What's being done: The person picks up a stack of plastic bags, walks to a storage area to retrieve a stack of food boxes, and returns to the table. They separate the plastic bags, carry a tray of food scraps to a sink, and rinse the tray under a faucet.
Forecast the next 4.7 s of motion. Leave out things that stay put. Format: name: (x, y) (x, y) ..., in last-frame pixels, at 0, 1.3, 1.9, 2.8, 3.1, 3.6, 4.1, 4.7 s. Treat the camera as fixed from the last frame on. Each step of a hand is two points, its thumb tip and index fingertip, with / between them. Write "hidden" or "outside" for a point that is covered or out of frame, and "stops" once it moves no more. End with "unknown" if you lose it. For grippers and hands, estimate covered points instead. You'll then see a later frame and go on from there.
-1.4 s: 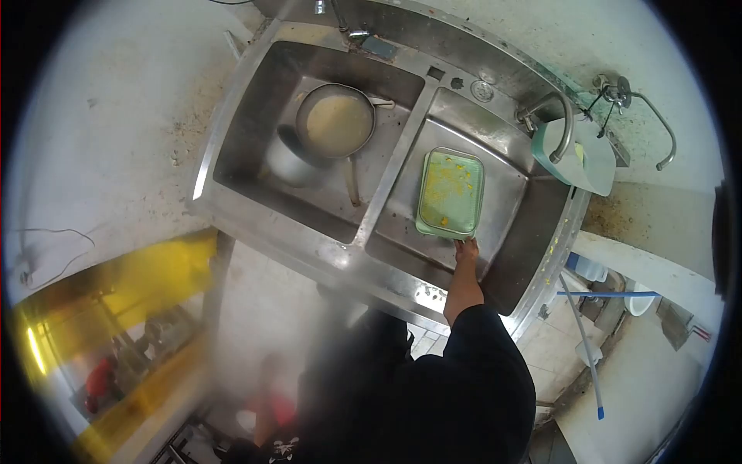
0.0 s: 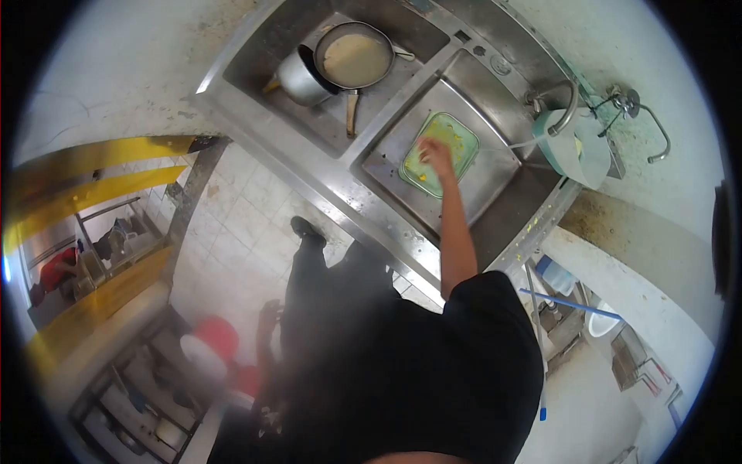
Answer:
yellow plastic strip curtain: (99, 180) (99, 180) (99, 180) (99, 180) (56, 203) (71, 164) (78, 125) hidden
left hand: (276, 302)/(280, 301) (260, 329)/(263, 327) (262, 323)/(263, 320) (187, 268)/(189, 265) (184, 283)/(189, 282) (153, 255)/(158, 254) (101, 193)/(103, 193) (100, 153)/(103, 155)
right hand: (429, 140)/(424, 143) (454, 188)/(455, 189) (472, 181)/(469, 181) (167, 229)/(168, 223) (110, 237)/(108, 231) (98, 188)/(98, 182) (107, 153)/(109, 152) (108, 90)/(110, 89)

